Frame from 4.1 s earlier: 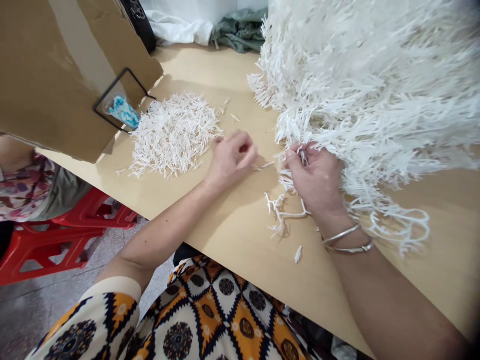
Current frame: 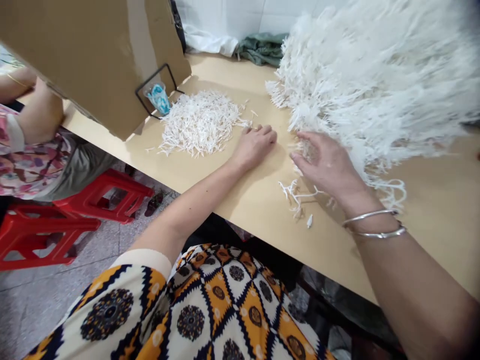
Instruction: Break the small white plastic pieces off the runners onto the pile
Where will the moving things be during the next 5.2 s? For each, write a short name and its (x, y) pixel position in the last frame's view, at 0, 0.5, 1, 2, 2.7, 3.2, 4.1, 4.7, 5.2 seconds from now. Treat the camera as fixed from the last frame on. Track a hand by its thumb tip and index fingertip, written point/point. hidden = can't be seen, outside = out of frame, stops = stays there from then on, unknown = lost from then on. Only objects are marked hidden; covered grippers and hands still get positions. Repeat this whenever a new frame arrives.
white branched plastic runner: (299, 184) (299, 184) (299, 184) (299, 184) (299, 184) (299, 184) (308, 182) (282, 149) (314, 141)
left hand: (270, 140)/(270, 144) (258, 133)/(266, 133) (259, 131)/(262, 130) (301, 149)/(295, 150) (289, 135)/(286, 130) (293, 143)/(287, 134) (312, 165)/(296, 162) (289, 115)/(280, 128) (303, 124)/(296, 134)
right hand: (294, 156)/(295, 137) (313, 213)/(310, 200) (302, 202)/(307, 204) (288, 160)/(283, 162) (316, 146)/(311, 137) (345, 134)/(335, 132) (418, 188)/(388, 177) (298, 147)/(306, 129) (324, 169)/(324, 144)

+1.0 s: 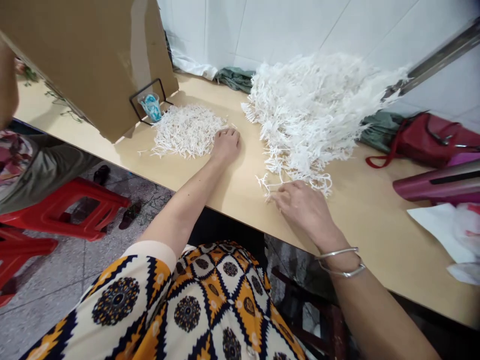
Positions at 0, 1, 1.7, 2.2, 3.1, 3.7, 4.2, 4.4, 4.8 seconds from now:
white branched plastic runner: (273, 175) (273, 175) (273, 175) (273, 175) (278, 177) (259, 151) (280, 145) (272, 143) (266, 151)
left hand: (239, 140)/(241, 139) (271, 152)/(266, 154) (262, 143)/(259, 139) (265, 148)/(260, 142) (279, 165)/(268, 164) (261, 128)/(255, 137) (271, 135)/(266, 142) (269, 133)/(266, 140) (262, 137)/(260, 137)
right hand: (275, 192)/(278, 194) (262, 162)/(259, 163) (280, 151)/(277, 145) (297, 141)/(291, 141) (339, 176)/(323, 170) (269, 151)/(273, 138) (287, 166)/(285, 149) (286, 127)/(282, 119) (265, 146)/(264, 149)

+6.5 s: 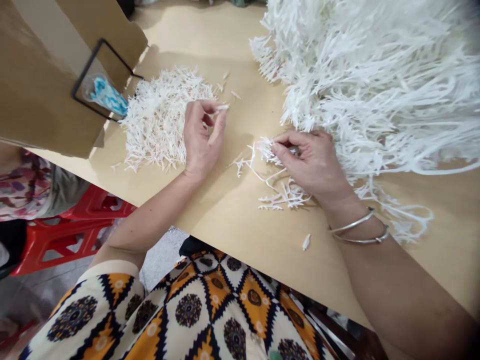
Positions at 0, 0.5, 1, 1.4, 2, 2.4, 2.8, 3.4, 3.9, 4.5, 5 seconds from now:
white branched plastic runner: (265, 169) (267, 175) (265, 176) (267, 171) (267, 174) (266, 175) (278, 180) (266, 175) (266, 179) (269, 168) (275, 169)
left hand: (232, 116)/(220, 111) (269, 148)/(269, 138) (270, 149)/(256, 150) (234, 118)/(226, 111) (269, 151)/(263, 150) (267, 154)/(257, 156) (281, 171)/(270, 171) (266, 143)/(259, 134) (270, 151)/(260, 155) (239, 115)/(233, 108) (270, 163)/(278, 132)
right hand: (274, 147)/(272, 154) (266, 153)/(269, 148) (265, 153)/(266, 150) (273, 148)/(277, 145) (267, 154)/(278, 148) (267, 151)/(273, 148) (271, 148)/(276, 145) (260, 152)/(282, 144) (268, 151)/(274, 140) (283, 145)/(290, 133) (283, 137)/(293, 130)

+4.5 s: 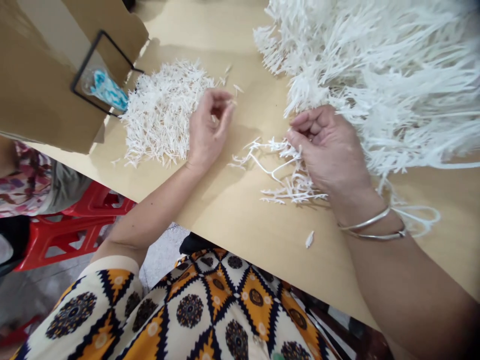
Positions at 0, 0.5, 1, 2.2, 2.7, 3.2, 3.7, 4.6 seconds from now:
white branched plastic runner: (271, 163) (278, 163) (271, 165) (268, 173) (264, 171) (263, 170) stops
left hand: (241, 106)/(235, 101) (274, 158)/(282, 125) (273, 138)/(263, 141) (252, 132)/(254, 137) (238, 111)/(237, 107) (268, 134)/(263, 132) (260, 131)/(255, 123) (241, 109)/(235, 106)
right hand: (286, 139)/(294, 126) (287, 130)/(298, 121) (275, 145)/(280, 123) (267, 151)/(274, 142) (272, 146)/(283, 136) (269, 148)/(280, 140) (266, 150)/(274, 142) (262, 149)/(277, 141)

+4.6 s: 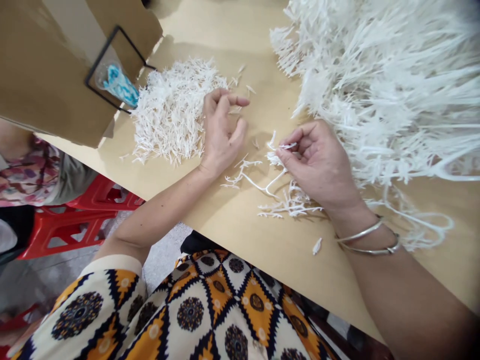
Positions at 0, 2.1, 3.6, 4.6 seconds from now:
white branched plastic runner: (270, 175) (305, 177) (305, 177) (294, 183)
left hand: (254, 110)/(248, 106) (282, 145)/(279, 142) (297, 206)/(273, 184) (285, 182)/(275, 181)

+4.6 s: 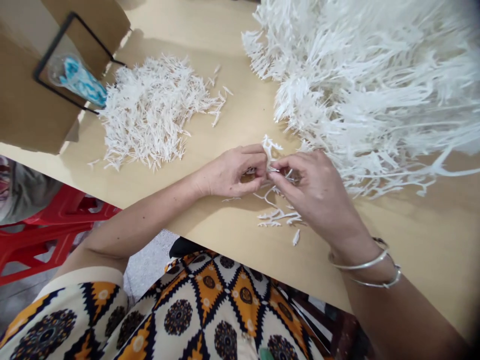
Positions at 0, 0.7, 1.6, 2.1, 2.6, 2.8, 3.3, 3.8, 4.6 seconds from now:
white branched plastic runner: (271, 181) (268, 168) (253, 159) (255, 171) (250, 176) (241, 182) (251, 172) (251, 174) (256, 164)
left hand: (264, 181)/(255, 180) (274, 167)/(259, 147) (258, 131)/(255, 131) (270, 145)/(256, 144) (250, 143)/(249, 148) (227, 128)/(231, 131) (255, 133)/(249, 131) (252, 141)/(248, 146) (220, 107)/(217, 114)
right hand: (272, 172)/(270, 172) (271, 137)/(275, 132) (265, 141)/(261, 135) (262, 147)/(264, 152) (258, 156)/(259, 158) (250, 162)/(252, 166) (261, 147)/(264, 150) (259, 150)/(261, 153) (266, 145)/(270, 145)

